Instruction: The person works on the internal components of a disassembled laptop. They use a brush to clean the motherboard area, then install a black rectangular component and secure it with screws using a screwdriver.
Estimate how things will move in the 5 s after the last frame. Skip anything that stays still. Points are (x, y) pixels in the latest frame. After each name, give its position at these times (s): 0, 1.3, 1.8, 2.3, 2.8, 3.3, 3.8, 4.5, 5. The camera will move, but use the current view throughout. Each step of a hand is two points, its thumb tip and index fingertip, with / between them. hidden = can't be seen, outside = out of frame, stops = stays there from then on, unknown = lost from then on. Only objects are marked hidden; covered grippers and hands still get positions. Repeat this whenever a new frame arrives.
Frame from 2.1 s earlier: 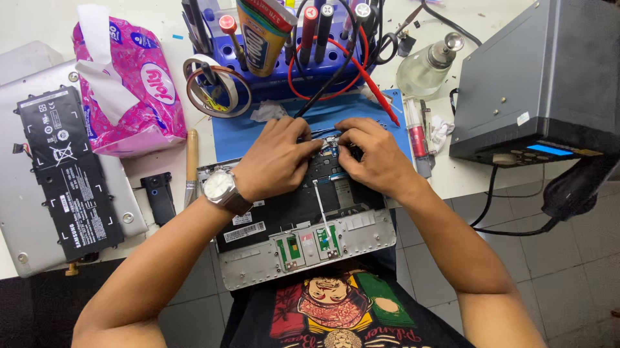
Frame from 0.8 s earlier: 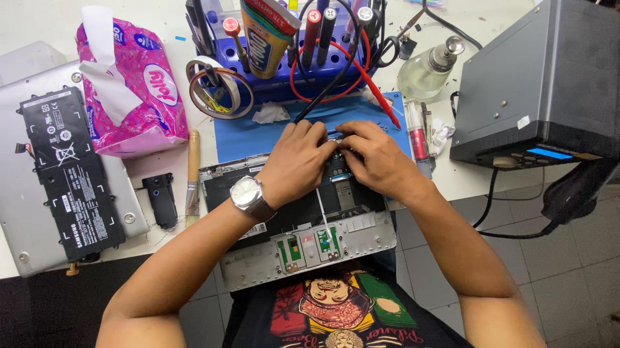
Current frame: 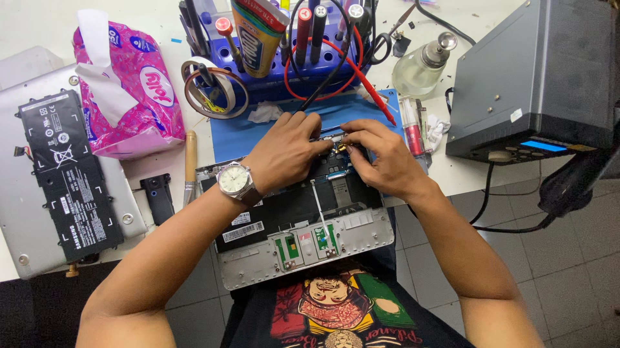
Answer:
dark blue tweezers: (331, 130) (331, 130) (300, 128) (300, 131) (353, 126) (398, 129) (369, 148) (359, 145) (358, 143)
left hand: (322, 146)/(327, 146) (305, 189)/(300, 174) (305, 188)/(302, 173) (307, 190)/(304, 171) (314, 172)/(308, 157) (300, 119)/(290, 119) (300, 130)/(291, 114) (327, 176)/(324, 163) (327, 176)/(325, 163)
right hand: (347, 147)/(343, 145) (318, 122)/(321, 130) (325, 144)/(318, 132) (323, 137)/(315, 131) (366, 140)/(361, 135) (386, 147)/(376, 140) (366, 170)/(360, 155) (369, 166)/(367, 157) (366, 164)/(363, 158)

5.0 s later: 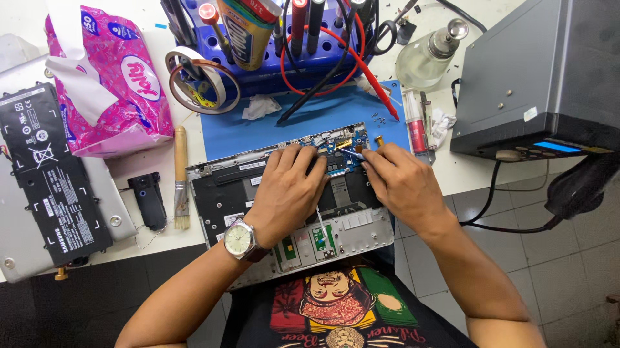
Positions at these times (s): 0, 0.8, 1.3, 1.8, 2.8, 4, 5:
dark blue tweezers: (360, 156) (359, 156) (358, 156) (357, 158) (359, 159) (359, 162) (345, 186)
left hand: (326, 176)/(323, 161) (326, 176)/(324, 161) (327, 176)/(326, 157) (328, 173)/(328, 152) (328, 172)/(328, 155) (319, 147)/(324, 142) (326, 139)/(321, 142)
right hand: (367, 163)/(364, 156) (367, 163)/(364, 157) (365, 163)/(362, 160) (364, 163)/(362, 159) (366, 164)/(364, 158) (362, 169)/(360, 156) (342, 183)/(342, 161)

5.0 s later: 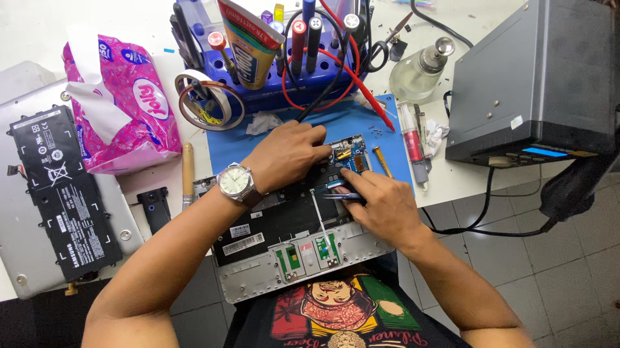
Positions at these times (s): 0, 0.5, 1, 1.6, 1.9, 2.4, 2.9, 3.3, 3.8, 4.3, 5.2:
dark blue tweezers: (346, 196) (339, 187) (339, 187) (340, 186) (338, 185) (331, 184) (332, 185) (337, 183) (337, 182) (336, 178) (342, 180)
left hand: (326, 152)/(321, 155) (325, 151)/(320, 156) (324, 150)/(322, 154) (327, 154)/(323, 154) (326, 153)/(321, 154) (308, 159)/(313, 156) (312, 163)/(322, 158) (311, 163)/(320, 156) (310, 160)/(319, 158) stops
right hand: (342, 193)/(342, 173) (335, 186)/(332, 159) (335, 186)/(333, 160) (337, 184)/(331, 159) (334, 180)/(330, 158) (331, 180)/(329, 160) (344, 185)/(332, 158) (342, 181)/(336, 157) (347, 184)/(335, 161) (347, 180)/(331, 157) (354, 178)/(334, 157)

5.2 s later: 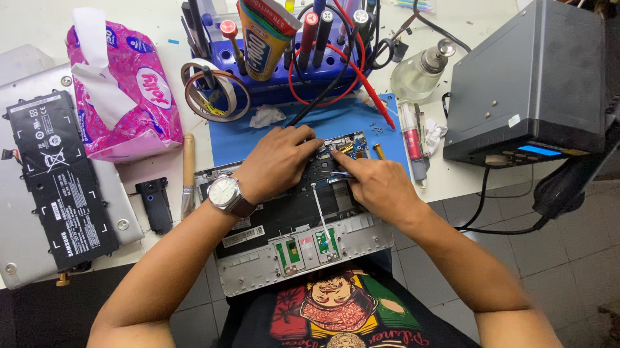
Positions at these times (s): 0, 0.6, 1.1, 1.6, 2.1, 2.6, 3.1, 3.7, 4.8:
dark blue tweezers: (343, 175) (349, 181) (342, 185) (342, 186) (340, 185) (339, 178) (338, 175) (340, 180) (380, 174)
left hand: (309, 151)/(318, 148) (328, 152)/(323, 152) (328, 152)/(320, 154) (325, 152)/(321, 156) (325, 153)/(321, 157) (325, 152)/(321, 158) (319, 151)/(319, 157) (319, 150)/(322, 153) (340, 148)/(337, 147)
right hand: (355, 173)/(336, 152) (354, 180)/(341, 160) (350, 184)/(339, 163) (350, 185)/(337, 161) (349, 181)/(337, 159) (352, 178)/(336, 155) (351, 177)/(335, 153) (356, 177)/(336, 153) (373, 174)/(367, 157)

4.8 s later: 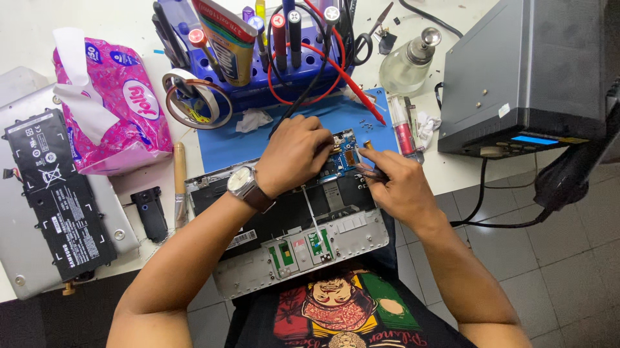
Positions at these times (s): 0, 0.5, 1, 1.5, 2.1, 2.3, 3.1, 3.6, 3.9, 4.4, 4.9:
dark blue tweezers: (371, 171) (374, 170) (373, 171) (372, 171) (372, 170) (371, 171) (370, 171) (369, 170) (365, 165) (344, 150) (348, 152)
left hand: (329, 146)/(327, 146) (332, 148)/(327, 146) (330, 147)/(330, 147) (329, 145)/(326, 146) (332, 145)/(327, 145) (331, 145)/(326, 145) (331, 146)/(325, 148) (331, 148)/(327, 152) (324, 151)/(322, 152) (326, 156)/(324, 150) (328, 159)/(325, 157)
right hand: (365, 171)/(358, 154) (362, 167)/(358, 156) (362, 168)/(358, 156) (361, 166)/(358, 155) (360, 166)/(357, 155) (359, 166)/(357, 155) (360, 168)/(357, 156) (359, 167)/(355, 154) (358, 162)/(352, 151) (342, 153)/(339, 146) (345, 156)/(341, 150)

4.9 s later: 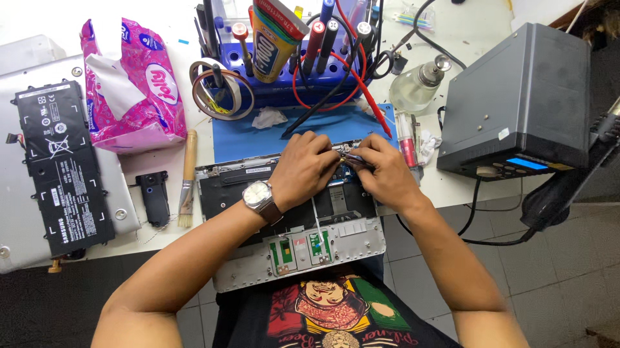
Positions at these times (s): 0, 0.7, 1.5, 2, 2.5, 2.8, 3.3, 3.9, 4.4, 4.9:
dark blue tweezers: (356, 159) (355, 160) (393, 166) (400, 161) (394, 160) (398, 161) (399, 158) (397, 156) hidden hidden
left hand: (338, 163)/(335, 161) (341, 160)/(334, 162) (336, 152)/(336, 149) (360, 174)/(352, 171) (349, 172)/(344, 165) (351, 175)/(346, 165) (348, 180)/(343, 169) (304, 174)/(298, 155) (274, 188)/(266, 162) (245, 220)/(239, 209)
right hand: (353, 163)/(350, 156) (353, 163)/(349, 158) (377, 165)/(375, 142) (394, 169)/(402, 157) (389, 173)/(393, 163) (397, 170)/(399, 162) (388, 175)/(389, 167) (385, 169)/(390, 155) (304, 163)/(299, 150) (197, 157)/(195, 170)

